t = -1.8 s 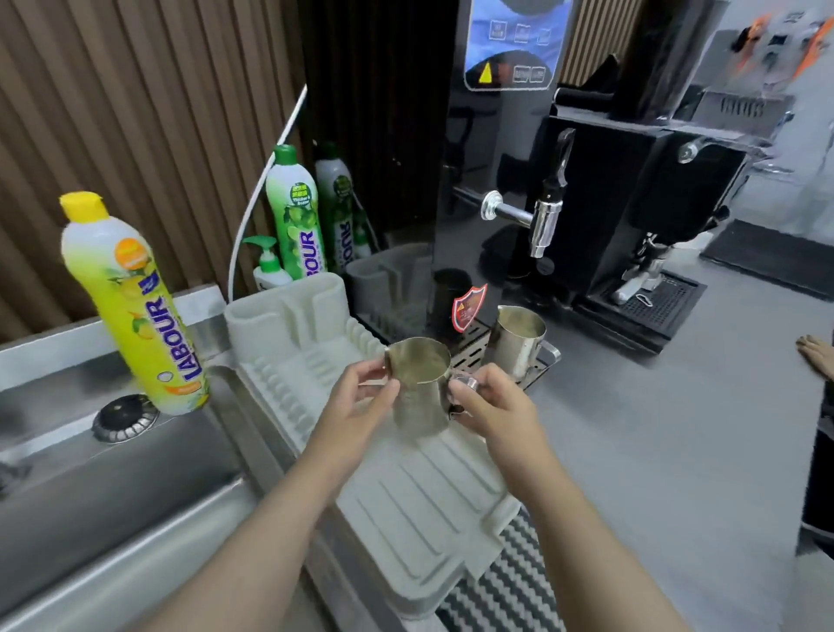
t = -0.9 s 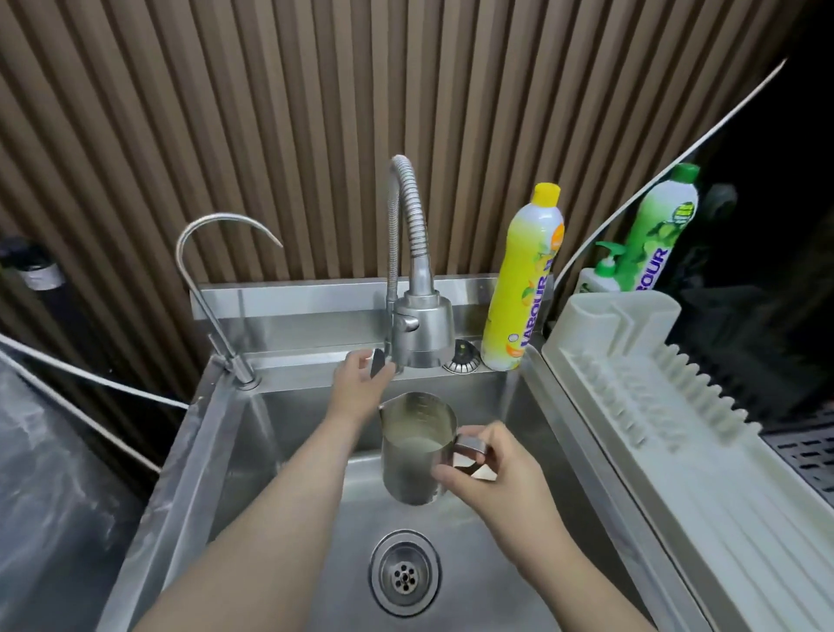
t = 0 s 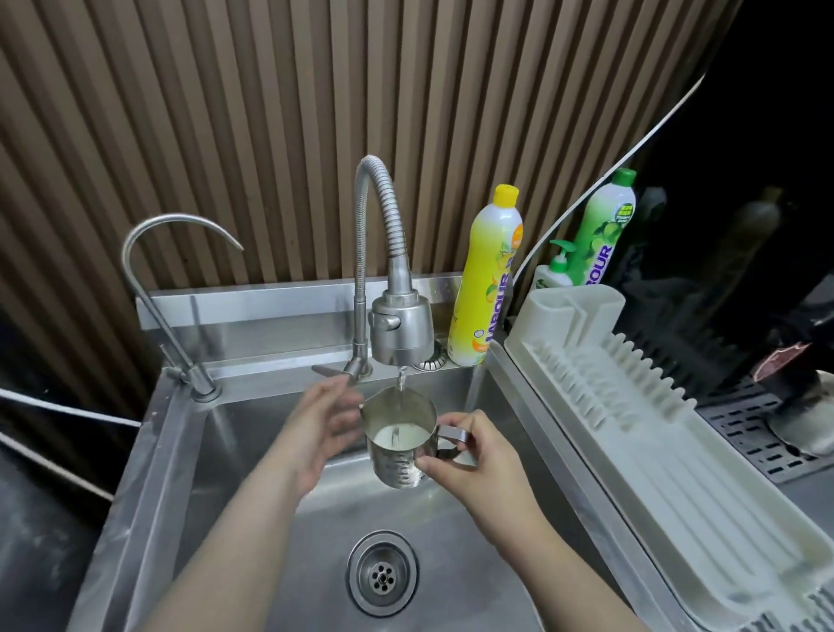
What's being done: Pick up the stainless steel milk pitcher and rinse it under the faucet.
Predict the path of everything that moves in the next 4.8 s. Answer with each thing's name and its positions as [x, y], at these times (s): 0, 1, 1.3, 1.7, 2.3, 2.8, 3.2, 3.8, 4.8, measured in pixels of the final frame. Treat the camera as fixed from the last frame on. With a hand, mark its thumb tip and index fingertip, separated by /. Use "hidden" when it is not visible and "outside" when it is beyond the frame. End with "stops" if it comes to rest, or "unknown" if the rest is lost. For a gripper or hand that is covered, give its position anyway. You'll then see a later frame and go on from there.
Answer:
stainless steel milk pitcher: [400, 437] [403, 384] [404, 388] [402, 389] [406, 393] [403, 391] [403, 395] stops
left hand: [346, 382]/[355, 382] [399, 418]/[366, 362] [399, 417]/[368, 362] [399, 420]/[374, 368] [404, 425]/[375, 370] [399, 423]/[372, 371] [401, 428]/[372, 375] [405, 441]/[380, 391] [402, 438]/[373, 381]
right hand: [418, 463]/[438, 441] [426, 408]/[441, 365] [425, 408]/[443, 368] [426, 410]/[439, 370] [426, 413]/[439, 370] [424, 412]/[439, 367] [420, 415]/[435, 371] [422, 428]/[441, 388] [422, 421]/[440, 380]

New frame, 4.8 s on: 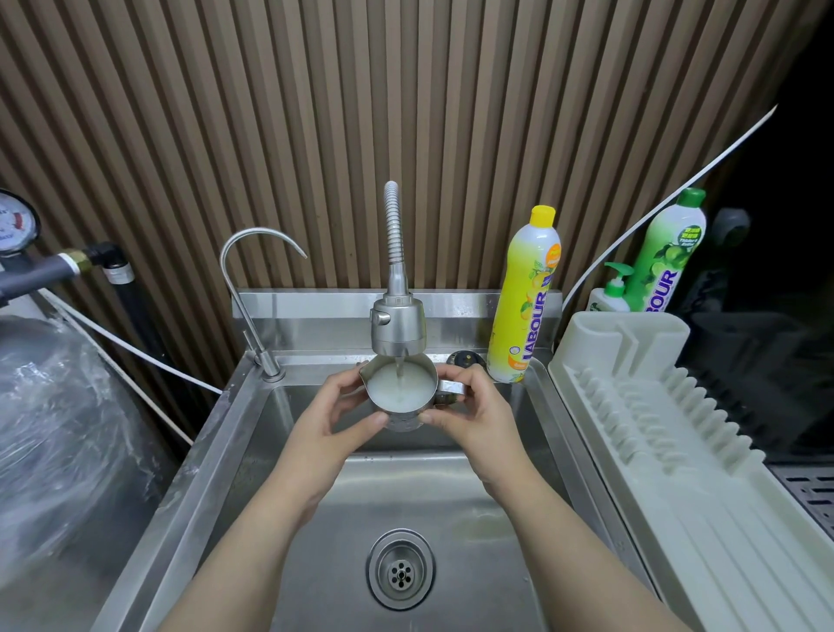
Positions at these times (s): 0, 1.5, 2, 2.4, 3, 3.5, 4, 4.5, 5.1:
stainless steel milk pitcher: [400, 391] [397, 392] [397, 389] [397, 389] [395, 401] [403, 542] [404, 605] [399, 451] [364, 462]
left hand: [390, 422]/[379, 372] [388, 422]/[373, 373] [387, 421]/[372, 372] [386, 422]/[374, 371] [387, 416]/[371, 372] [390, 551]/[385, 522] [394, 550]/[391, 581] [377, 422]/[386, 422] [368, 430]/[358, 427]
right hand: [420, 415]/[435, 379] [418, 420]/[432, 387] [417, 418]/[432, 384] [415, 417]/[431, 380] [411, 417]/[449, 405] [423, 546]/[451, 529] [414, 559]/[436, 592] [413, 419]/[449, 429] [393, 440]/[412, 447]

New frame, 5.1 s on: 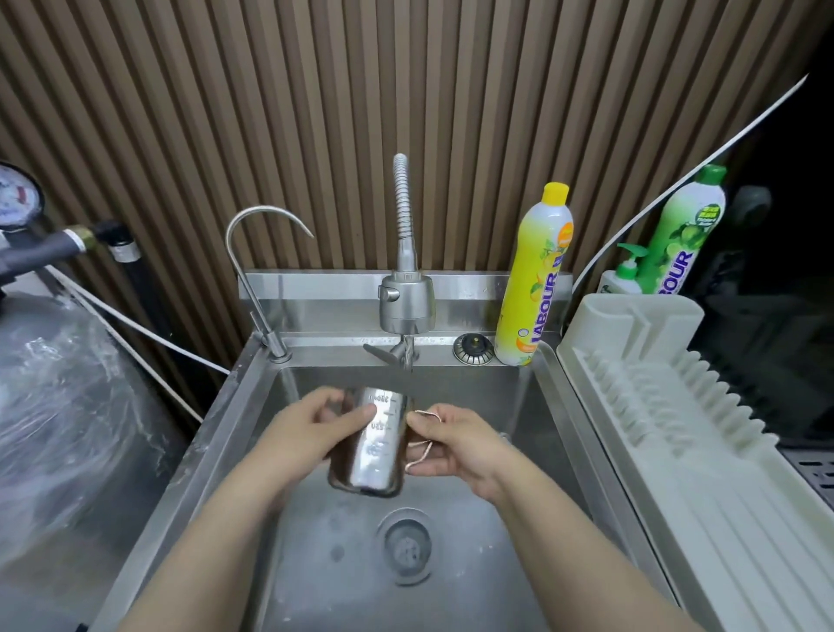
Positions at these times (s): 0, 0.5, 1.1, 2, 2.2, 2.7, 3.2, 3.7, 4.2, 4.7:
stainless steel milk pitcher: [371, 440] [420, 380] [441, 432] [438, 410] [416, 376] [444, 442] [390, 403] [427, 402] [399, 439] [407, 572]
left hand: [376, 408]/[365, 406] [408, 409]/[401, 358] [417, 435]/[406, 428] [428, 429]/[409, 408] [411, 403]/[393, 353] [424, 437]/[412, 442] [398, 405]/[376, 362] [418, 430]/[397, 397] [391, 434]/[380, 399] [407, 547]/[403, 542]
right hand: [401, 419]/[420, 427] [436, 405]/[447, 391] [432, 411]/[468, 395] [434, 392]/[463, 381] [431, 400]/[452, 397] [426, 391]/[463, 394] [419, 389]/[446, 404] [433, 387]/[450, 388] [412, 446]/[446, 433] [417, 537]/[431, 558]

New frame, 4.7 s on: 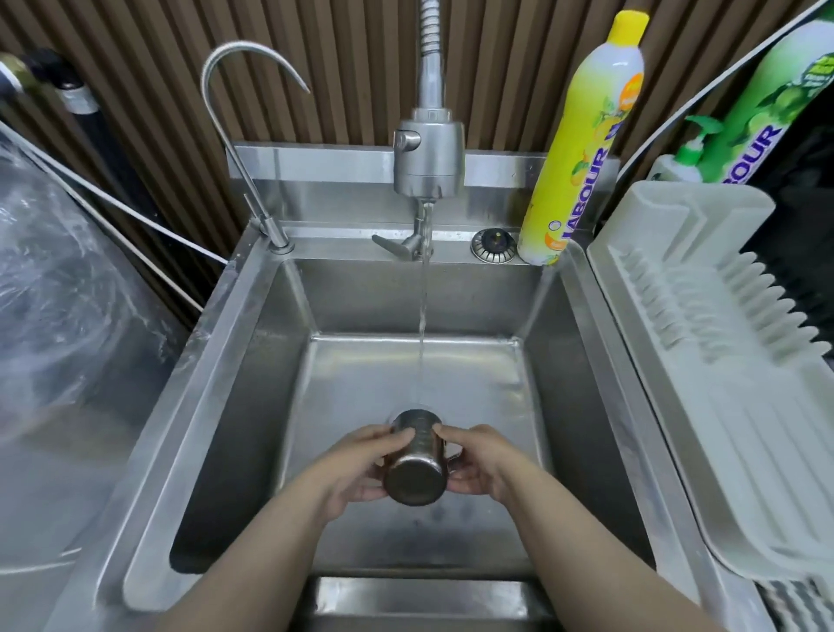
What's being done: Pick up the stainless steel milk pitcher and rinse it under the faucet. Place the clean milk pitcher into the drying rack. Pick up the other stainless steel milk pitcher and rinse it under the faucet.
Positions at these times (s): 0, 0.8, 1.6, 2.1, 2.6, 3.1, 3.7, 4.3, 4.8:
stainless steel milk pitcher: [416, 457] [768, 241] [726, 285] stops
stainless steel milk pitcher: hidden outside outside outside outside [452, 357] [424, 246] [422, 247] [428, 249]
left hand: [418, 436]/[413, 431] [772, 217]/[756, 217] outside outside [810, 396]/[833, 345] [438, 364]/[424, 326] [407, 266]/[393, 215] [403, 274]/[387, 217] [410, 274]/[393, 218]
right hand: [427, 427]/[440, 446] [832, 240]/[810, 237] outside outside outside [465, 370]/[520, 366] [436, 269]/[454, 240] [431, 279]/[452, 239] [438, 277]/[464, 236]

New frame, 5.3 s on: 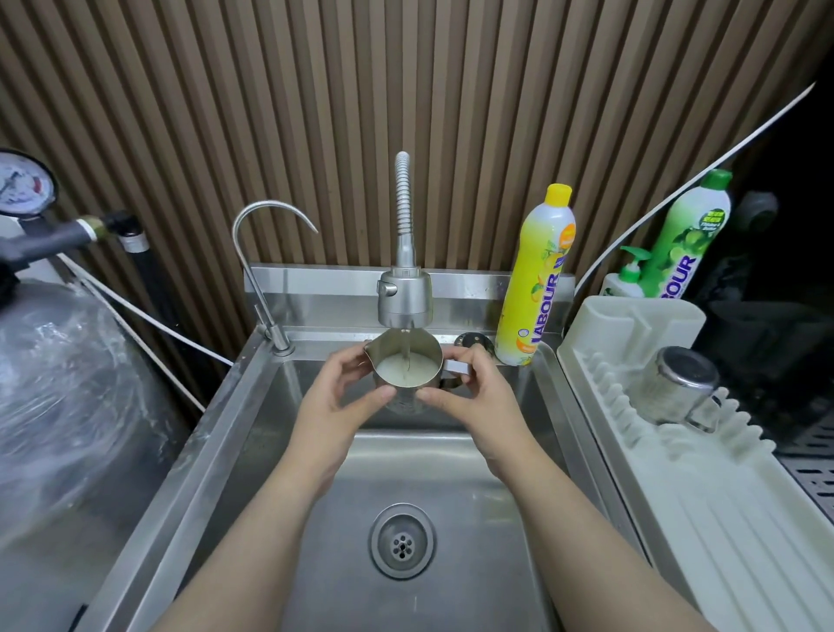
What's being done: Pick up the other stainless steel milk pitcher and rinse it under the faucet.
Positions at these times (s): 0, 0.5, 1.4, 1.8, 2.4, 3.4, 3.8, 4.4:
left hand: [392, 392]/[378, 348] [397, 380]/[383, 344] [397, 365]/[385, 331] [397, 372]/[386, 339] [393, 383]/[380, 340] [393, 385]/[381, 342] stops
right hand: [421, 397]/[435, 364] [414, 390]/[446, 379] [418, 371]/[455, 364] [419, 379]/[445, 369] [415, 383]/[437, 365] [414, 383]/[453, 377] [414, 385]/[452, 380] [410, 389]/[442, 382]

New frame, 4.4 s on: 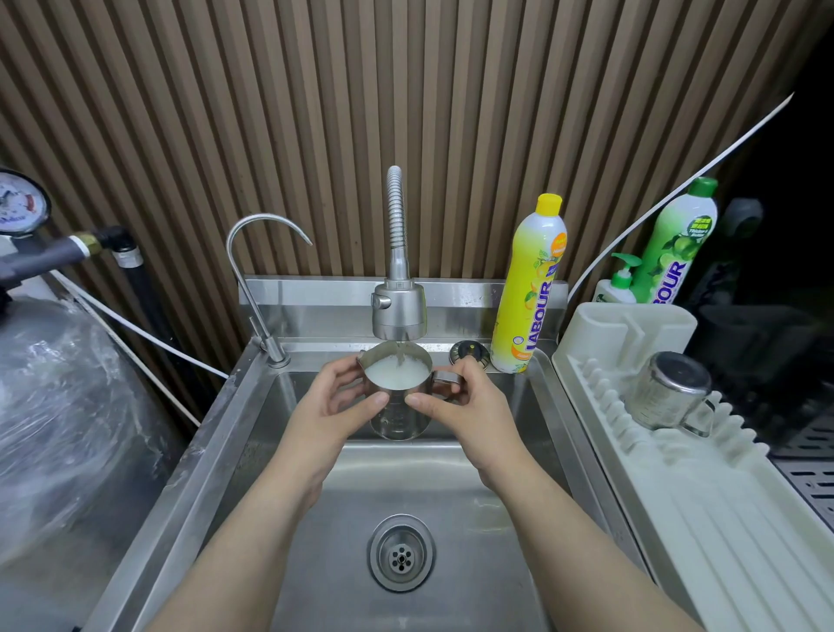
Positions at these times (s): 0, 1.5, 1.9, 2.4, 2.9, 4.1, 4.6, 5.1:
stainless steel milk pitcher: [397, 388] [398, 380] [401, 440] [416, 579] [423, 544] [426, 456] [384, 402] [433, 448]
left hand: [387, 401]/[372, 358] [395, 390]/[374, 347] [390, 459]/[377, 420] [400, 557]/[395, 557] [405, 512]/[407, 527] [396, 448]/[396, 441] [379, 413]/[381, 365] [404, 452]/[396, 439]
right hand: [406, 400]/[438, 392] [409, 391]/[436, 378] [416, 460]/[440, 445] [423, 544]/[440, 558] [425, 495]/[442, 516] [423, 423]/[457, 417] [406, 426]/[430, 427] [429, 425]/[467, 413]

